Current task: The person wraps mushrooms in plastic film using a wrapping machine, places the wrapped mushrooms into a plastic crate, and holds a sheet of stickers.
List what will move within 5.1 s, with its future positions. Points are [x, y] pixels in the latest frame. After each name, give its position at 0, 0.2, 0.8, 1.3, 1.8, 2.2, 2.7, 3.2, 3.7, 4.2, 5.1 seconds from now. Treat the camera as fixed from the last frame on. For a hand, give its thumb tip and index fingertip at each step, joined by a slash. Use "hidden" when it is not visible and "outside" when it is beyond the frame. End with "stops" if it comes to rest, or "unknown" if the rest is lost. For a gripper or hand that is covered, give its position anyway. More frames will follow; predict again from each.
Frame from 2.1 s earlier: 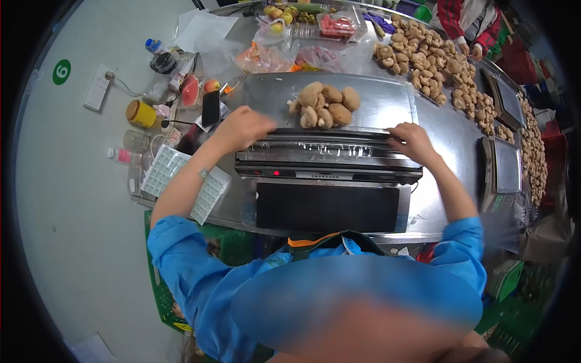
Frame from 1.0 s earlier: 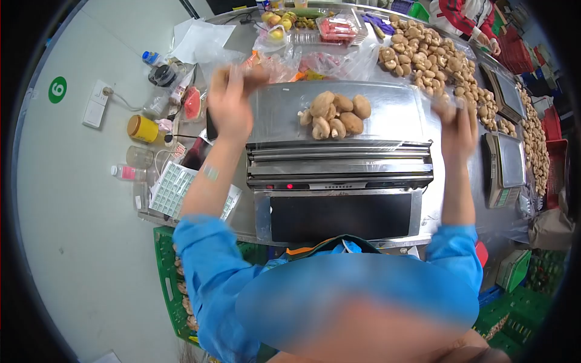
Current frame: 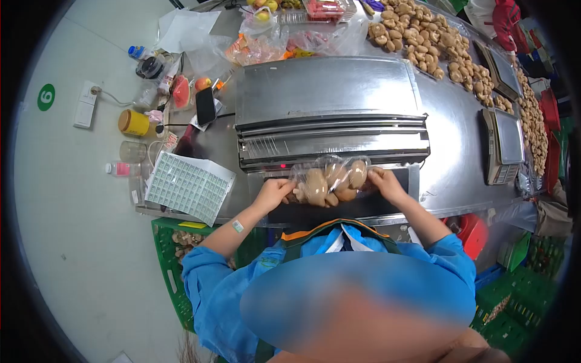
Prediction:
clear tray of mushrooms: [330, 182] [334, 199] [347, 258] [226, 268] [226, 232] [217, 250] stops
clear tray of mushrooms: [424, 60] [424, 60] [424, 60] [424, 60] [424, 60] [424, 60] [424, 60] [424, 59] [419, 57] [432, 91] [450, 80]
clear plastic wrapping film: [330, 177] [327, 200] [332, 135] stops
left hand: [294, 183]/[298, 189] [268, 192]/[273, 206] [329, 257]/[334, 251] [231, 274]/[209, 266] [230, 232]/[230, 232] [263, 235]/[263, 233] [440, 112]/[443, 102] [421, 52]/[414, 40] [421, 59]/[416, 47] [438, 93]/[435, 81] [453, 87]/[448, 57]
right hand: [368, 171]/[363, 177] [377, 191]/[376, 198] [347, 237]/[344, 228] [245, 298]/[226, 258] [280, 250]/[279, 232] [430, 177]/[427, 169] [469, 67]/[468, 65] [442, 61]/[446, 56] [427, 57]/[431, 46] [440, 97]/[445, 82] [467, 87]/[476, 75]

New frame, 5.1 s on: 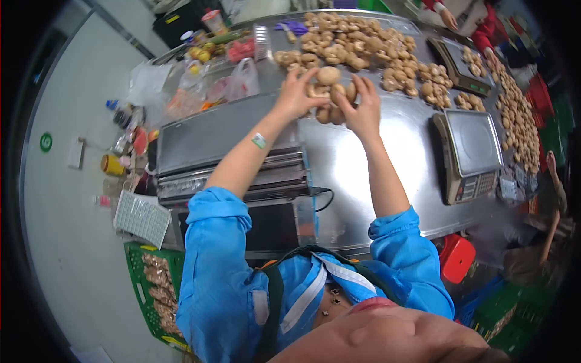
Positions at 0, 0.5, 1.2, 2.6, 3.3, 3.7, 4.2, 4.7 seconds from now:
clear tray of mushrooms: [330, 94] [208, 138] [182, 150] [212, 146] [220, 220] [241, 259] [216, 287] [160, 287]
clear plastic wrapping film: [231, 180] [231, 180] [231, 180] [223, 138] [227, 213] [221, 177] stops
left hand: [326, 103]/[316, 70] [192, 141]/[189, 120] [162, 164]/[155, 143] [180, 136]/[186, 133] [186, 220]/[195, 222] [216, 252]/[222, 250] [214, 296]/[213, 291] [158, 298]/[160, 294]
right hand: [339, 97]/[356, 76] [200, 121]/[211, 97] [184, 156]/[171, 137] [222, 121]/[225, 119] [251, 219]/[252, 217] [267, 259]/[264, 262] [224, 278]/[227, 260] [165, 305]/[155, 284]

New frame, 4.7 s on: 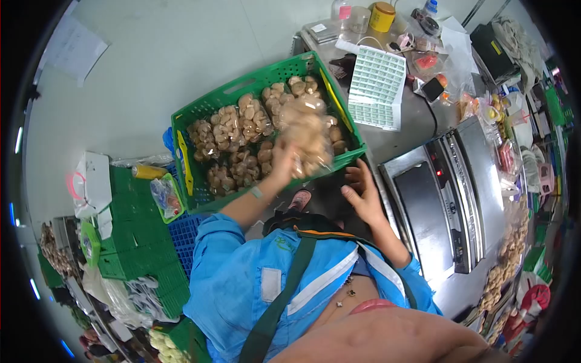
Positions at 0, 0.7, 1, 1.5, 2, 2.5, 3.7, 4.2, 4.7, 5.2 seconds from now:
clear tray of mushrooms: [505, 210] [505, 210] [505, 210] [505, 210] [507, 208] [462, 291] [491, 195] [489, 181] [492, 182] [480, 179]
clear plastic wrapping film: [465, 195] [465, 195] [465, 195] [465, 195] [465, 195] [465, 195] [465, 195] [465, 195] [460, 199] [476, 176]
left hand: [292, 141]/[292, 137] [304, 157]/[299, 156] [430, 256]/[435, 252] [447, 268]/[449, 267] [436, 262]/[437, 259] [450, 275]/[452, 274] [500, 188]/[495, 170] [495, 157]/[495, 147] [462, 160]/[469, 166] [491, 152]/[491, 152]
right hand: [342, 189]/[360, 160] [398, 219]/[402, 213] [472, 278]/[474, 275] [508, 235]/[513, 235] [508, 199]/[511, 195] [464, 283]/[472, 279] [504, 205]/[504, 210] [501, 201]/[507, 206] [481, 231]/[484, 224] [507, 190]/[505, 188]

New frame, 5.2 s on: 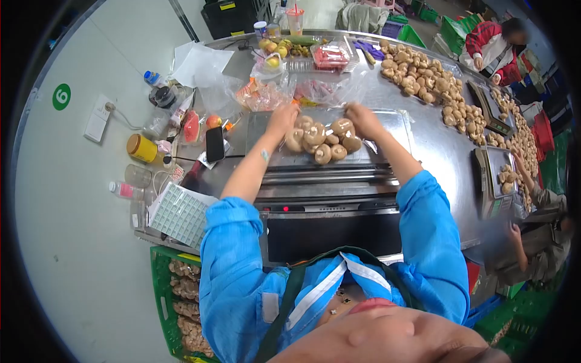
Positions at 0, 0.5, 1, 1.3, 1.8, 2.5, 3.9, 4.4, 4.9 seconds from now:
clear tray of mushrooms: [322, 138] [325, 181] [330, 246] [329, 274] [324, 315] [221, 325] hidden hidden hidden
clear plastic wrapping film: [322, 132] [325, 178] [325, 243] [334, 184] stops
left hand: [296, 111]/[297, 109] [287, 167]/[289, 175] [272, 236]/[277, 249] [320, 274]/[327, 273] [327, 317]/[333, 308] [213, 329]/[218, 325] [444, 122]/[440, 114] [435, 72]/[420, 63] [444, 79]/[434, 68]
right hand: [351, 106]/[349, 104] [370, 162]/[367, 170] [380, 234]/[376, 244] [347, 266]/[338, 266] [344, 309]/[330, 290] [241, 318]/[235, 311] [471, 113]/[469, 112] [454, 87]/[458, 91] [452, 86]/[460, 83]

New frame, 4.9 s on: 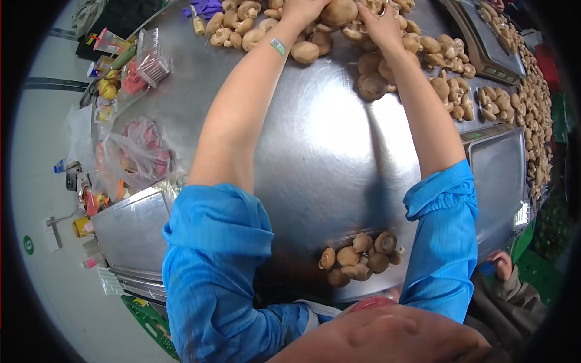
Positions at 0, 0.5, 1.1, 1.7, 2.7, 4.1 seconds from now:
clear tray of mushrooms: [345, 15] [190, 105] [116, 265] [115, 273] [107, 266] [114, 276]
left hand: outside [145, 82]/[138, 63] [105, 259]/[107, 243] [107, 274]/[102, 254] [109, 276]/[99, 251] [124, 289]/[125, 289]
right hand: [360, 6]/outside [195, 114]/[294, 33] [115, 277]/[118, 243] [113, 271]/[109, 251] [125, 176]/[126, 165] [171, 306]/[155, 300]

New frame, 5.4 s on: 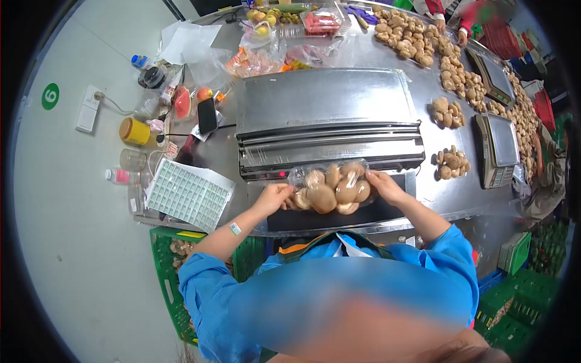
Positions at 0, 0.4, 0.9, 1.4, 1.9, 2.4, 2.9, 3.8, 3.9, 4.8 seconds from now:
clear tray of mushrooms: [330, 189] [330, 238] [325, 271] [248, 297] [233, 311] hidden hidden hidden hidden hidden
clear tray of mushrooms: [451, 162] [451, 162] [451, 162] [451, 162] [451, 162] [451, 162] [451, 162] [390, 103] [342, 102] [319, 101]
clear plastic wrapping film: [330, 183] [329, 239] [330, 143] [330, 143] [330, 143] [330, 143] [330, 143] [330, 143] [330, 143] [331, 128]
left hand: [292, 187]/[297, 194] [271, 231]/[273, 245] [317, 268]/[326, 265] [254, 305]/[232, 293] [226, 315]/[227, 308] [223, 295]/[214, 286] [450, 178]/[437, 155] [377, 89]/[364, 81] [327, 86]/[316, 83] [269, 124]/[273, 114]
right hand: [367, 172]/[359, 180] [385, 221]/[384, 233] [334, 260]/[328, 259] [267, 302]/[253, 274] [238, 306]/[231, 295] [283, 280]/[279, 270] [478, 163]/[479, 160] [408, 102]/[417, 91] [357, 98]/[372, 86] [390, 121]/[387, 121]

